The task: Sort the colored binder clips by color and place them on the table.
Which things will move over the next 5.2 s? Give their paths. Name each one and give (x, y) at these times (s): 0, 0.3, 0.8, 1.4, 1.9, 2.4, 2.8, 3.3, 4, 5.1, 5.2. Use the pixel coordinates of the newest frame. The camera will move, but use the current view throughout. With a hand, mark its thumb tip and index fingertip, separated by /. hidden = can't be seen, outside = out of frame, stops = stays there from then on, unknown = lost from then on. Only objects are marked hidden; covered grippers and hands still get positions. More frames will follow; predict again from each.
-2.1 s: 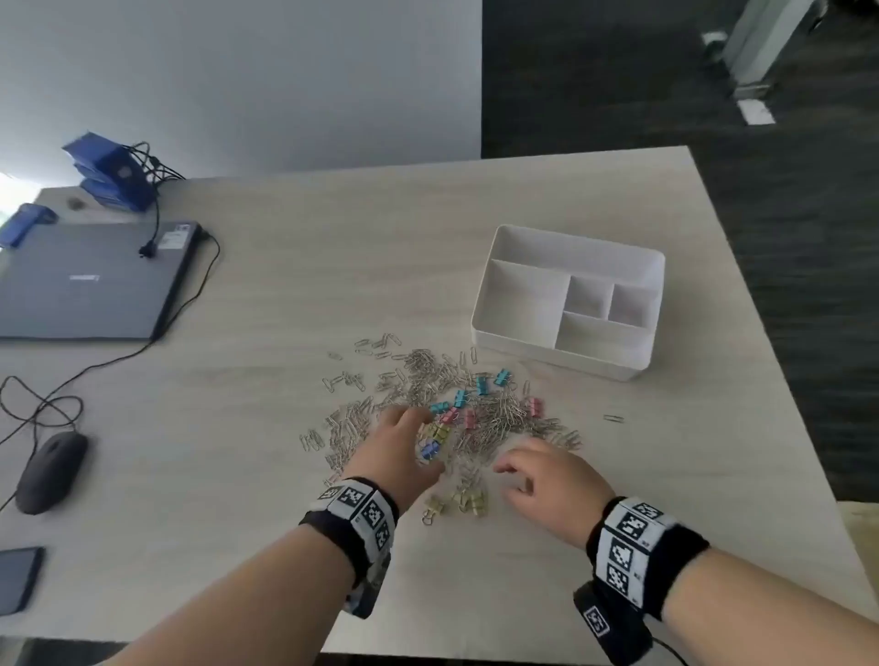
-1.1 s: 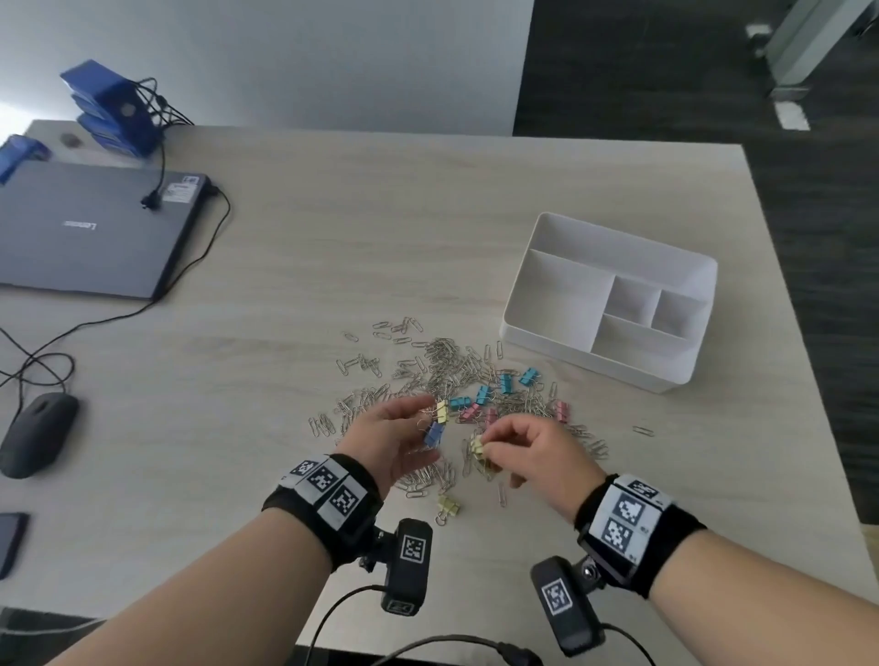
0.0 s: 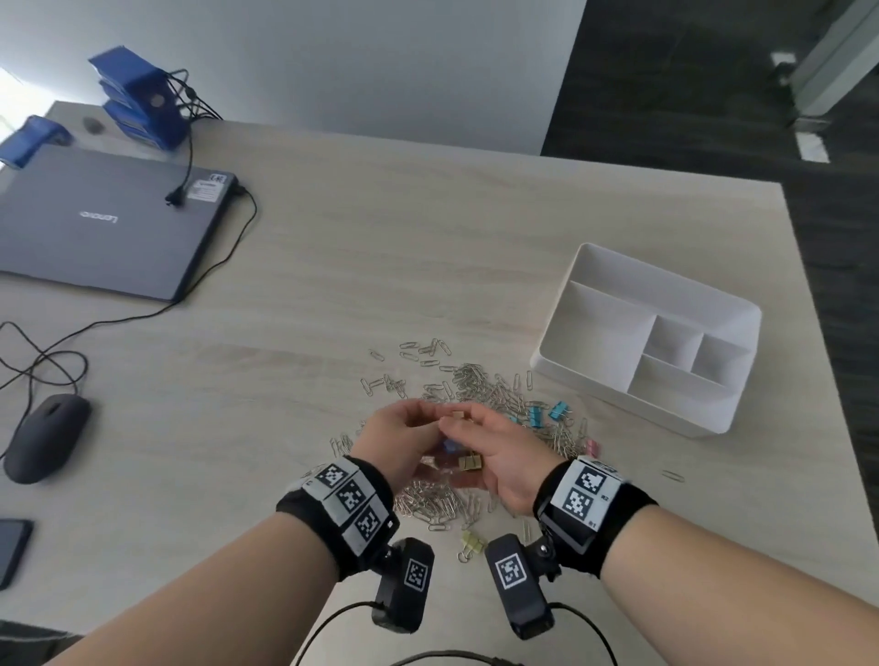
yellow and dark blue binder clips: (452, 444) (463, 398) (477, 339) (470, 340) stops
bunch of yellow binder clips: (470, 461) (457, 378) (476, 356) (496, 334) stops
pink and teal binder clips: (491, 437) (491, 437) (491, 437) (491, 437) (491, 438) (491, 439) (520, 443) (485, 412) (462, 310) stops
pink binder clip: (591, 448) hidden hidden hidden (587, 450) (627, 453) hidden hidden hidden (484, 322) (484, 322)
left hand: (448, 426)/(451, 421) (403, 378)/(416, 375) (375, 383)/(388, 384) (465, 449)/(477, 436) (513, 441)/(514, 439) (489, 440)/(487, 434) (514, 435)/(515, 430) (456, 410)/(461, 400) (407, 389)/(416, 355) (529, 446)/(546, 407) (529, 446)/(551, 414)
right hand: (439, 420)/(434, 416) (432, 369)/(428, 360) (480, 343)/(466, 311) (590, 432)/(581, 416) (592, 457)/(578, 435) (624, 463)/(624, 462) (564, 459)/(549, 438) (478, 387)/(476, 388) (471, 301)/(469, 301) (592, 431)/(568, 410) (579, 429)/(557, 410)

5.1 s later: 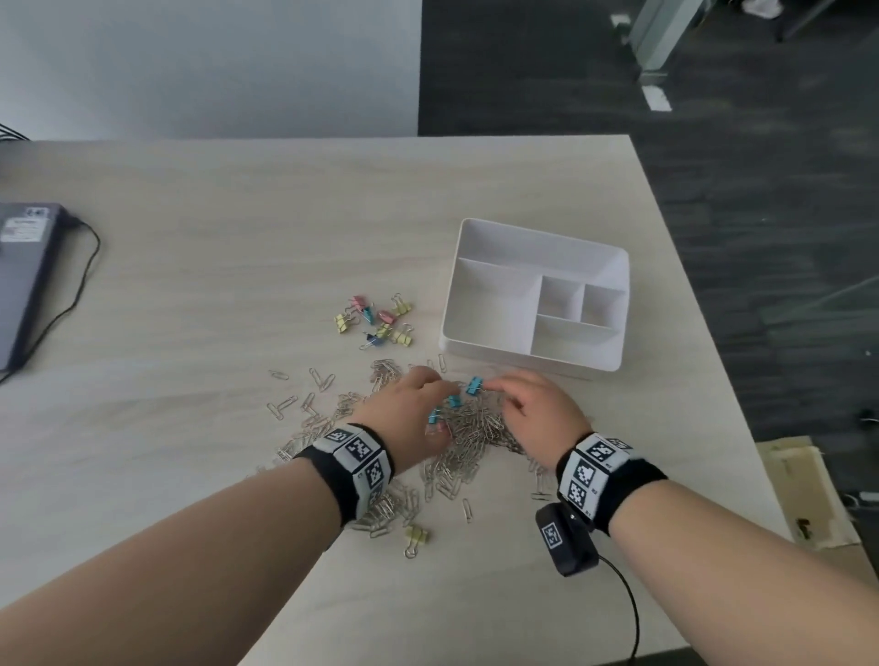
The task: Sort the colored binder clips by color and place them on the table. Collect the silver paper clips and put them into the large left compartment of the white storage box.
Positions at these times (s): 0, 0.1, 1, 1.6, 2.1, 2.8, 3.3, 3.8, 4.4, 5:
two teal and one pink binder clips: (444, 411) (447, 414) (398, 402) (306, 350) (328, 319) (327, 334) stops
teal binder clip: (474, 386) (473, 385) (468, 396) (373, 313) (380, 307) stops
silver paper clips: (433, 446) (433, 446) (433, 446) (433, 446) (433, 446) (433, 446) (433, 446) (433, 446) (433, 446) (415, 443)
left hand: (452, 429)/(461, 386) (453, 428)/(468, 391) (388, 418)/(393, 396) (294, 360)/(294, 345) (324, 336)/(322, 323) (313, 441)/(322, 441) (323, 459)/(333, 458) (289, 439)/(281, 393) (339, 418)/(329, 363) (373, 490)/(395, 424)
right hand: (508, 399)/(483, 384) (496, 400)/(473, 386) (481, 391)/(470, 388) (386, 318)/(372, 302) (392, 328)/(377, 323) (407, 513)/(402, 513) (398, 537)/(384, 534) (363, 326)/(362, 322) (454, 414)/(463, 383) (470, 463)/(460, 443)

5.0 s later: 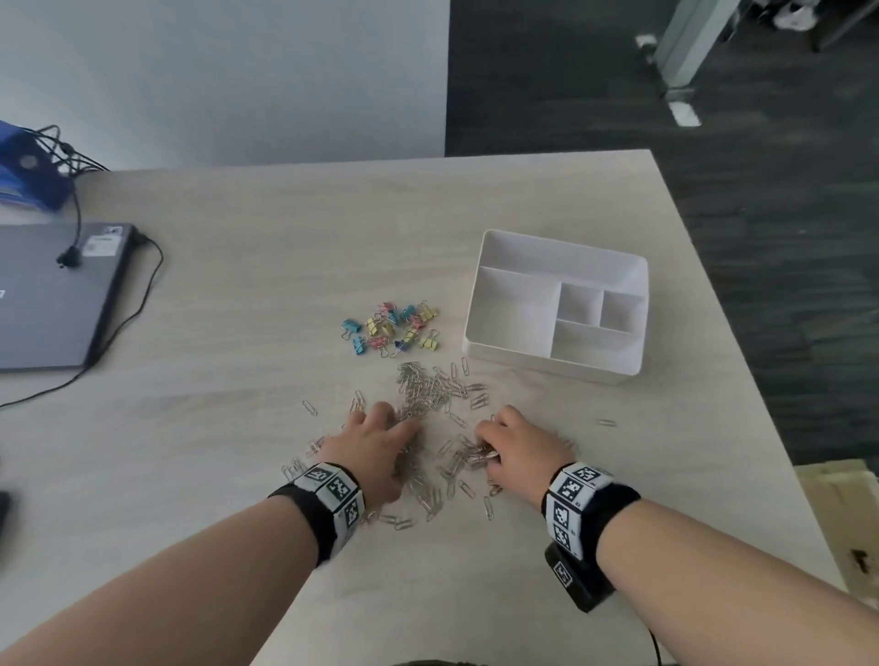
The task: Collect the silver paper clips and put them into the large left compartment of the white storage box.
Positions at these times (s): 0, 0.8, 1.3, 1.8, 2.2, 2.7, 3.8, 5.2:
silver paper clips: (437, 442) (448, 446) (458, 446) (474, 458) (449, 469) (449, 469) (389, 478) (478, 475)
left hand: (397, 484)/(418, 422) (420, 453)/(431, 441) (463, 365)/(469, 352) (504, 328)/(512, 324) (468, 356)/(475, 336) (322, 442)/(281, 411) (387, 532)/(351, 424) (504, 329)/(506, 325)
right hand: (490, 462)/(480, 443) (501, 321)/(498, 319) (517, 325)/(494, 320) (602, 408)/(583, 408) (601, 442)/(588, 411) (493, 428)/(481, 409) (417, 487)/(390, 409) (543, 439)/(540, 434)

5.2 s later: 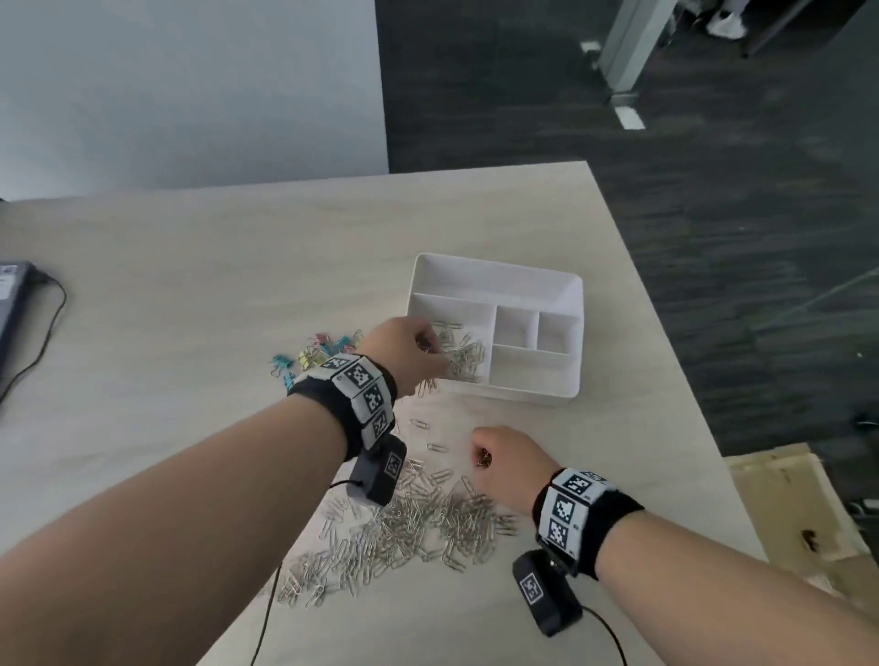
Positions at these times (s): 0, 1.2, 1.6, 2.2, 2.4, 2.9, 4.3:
silver paper clips: (412, 522) (392, 528) (402, 520) (405, 520) (387, 519) (382, 514) (377, 517)
left hand: (435, 362)/(437, 357) (268, 453)/(258, 428) (325, 504)/(286, 445) (322, 513)/(311, 456) (251, 532)/(220, 482) (269, 615)/(235, 533) (369, 557)/(359, 465)
right hand: (484, 472)/(480, 468) (443, 376)/(428, 350) (491, 541)/(491, 476) (486, 545)/(492, 518) (437, 529)/(435, 501) (460, 585)/(470, 543) (392, 545)/(366, 472)

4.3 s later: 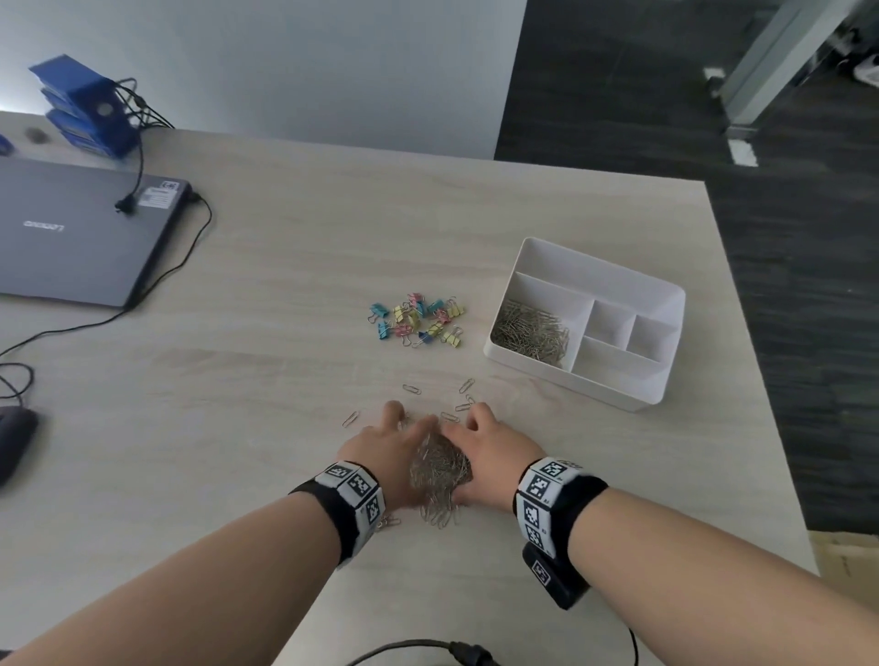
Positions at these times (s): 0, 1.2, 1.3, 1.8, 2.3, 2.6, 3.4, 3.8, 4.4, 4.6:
silver paper clips: (438, 470) (454, 473) (459, 470) (463, 462) (452, 469) (458, 467) (458, 467) (448, 468) (450, 461) (450, 448)
left hand: (430, 500)/(434, 417) (527, 354)/(529, 351) (536, 332)/(539, 334) (526, 327)/(529, 329) (390, 391)/(395, 398) (372, 411)/(378, 384) (395, 457)/(374, 431) (381, 507)/(362, 501) (383, 562)/(379, 564) (417, 513)/(431, 509)
right hand: (452, 496)/(440, 425) (547, 459)/(547, 457) (551, 461)/(551, 457) (543, 393)/(545, 391) (516, 327)/(517, 319) (527, 342)/(523, 330) (540, 485)/(541, 448) (503, 479)/(499, 464) (473, 544)/(473, 542) (453, 501)/(447, 493)

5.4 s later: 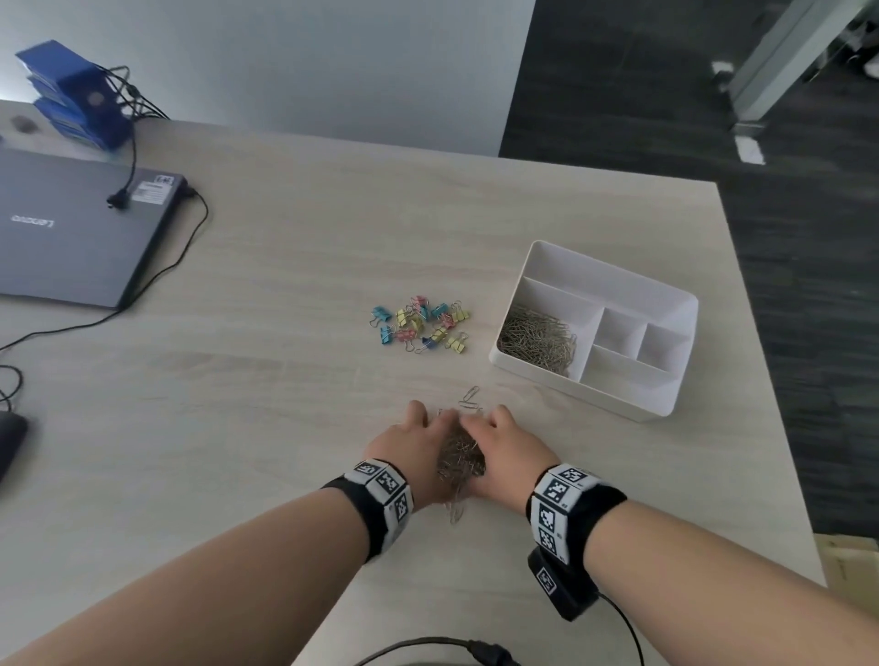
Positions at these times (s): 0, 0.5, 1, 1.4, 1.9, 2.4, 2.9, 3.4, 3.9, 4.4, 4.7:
silver paper clips: (460, 456) (463, 454) (478, 458) (480, 464) (530, 337) (540, 341) (467, 460) (469, 461) (471, 453) (486, 439) (515, 361)
left hand: (460, 491)/(454, 412) (441, 445)/(443, 440) (533, 352)/(533, 352) (554, 334)/(552, 326) (455, 352)/(461, 354) (422, 453)/(418, 415) (440, 472)/(451, 438) (457, 519)/(457, 401) (460, 457)/(459, 445) (465, 442)/(471, 443) (517, 368)/(521, 367)
right hand: (458, 487)/(457, 418) (489, 463)/(484, 450) (521, 460)/(526, 453) (543, 446)/(540, 441) (548, 329)/(543, 321) (518, 460)/(516, 426) (496, 483)/(487, 469) (472, 514)/(482, 415) (474, 467)/(477, 450) (517, 461)/(509, 452) (538, 464)/(534, 458)

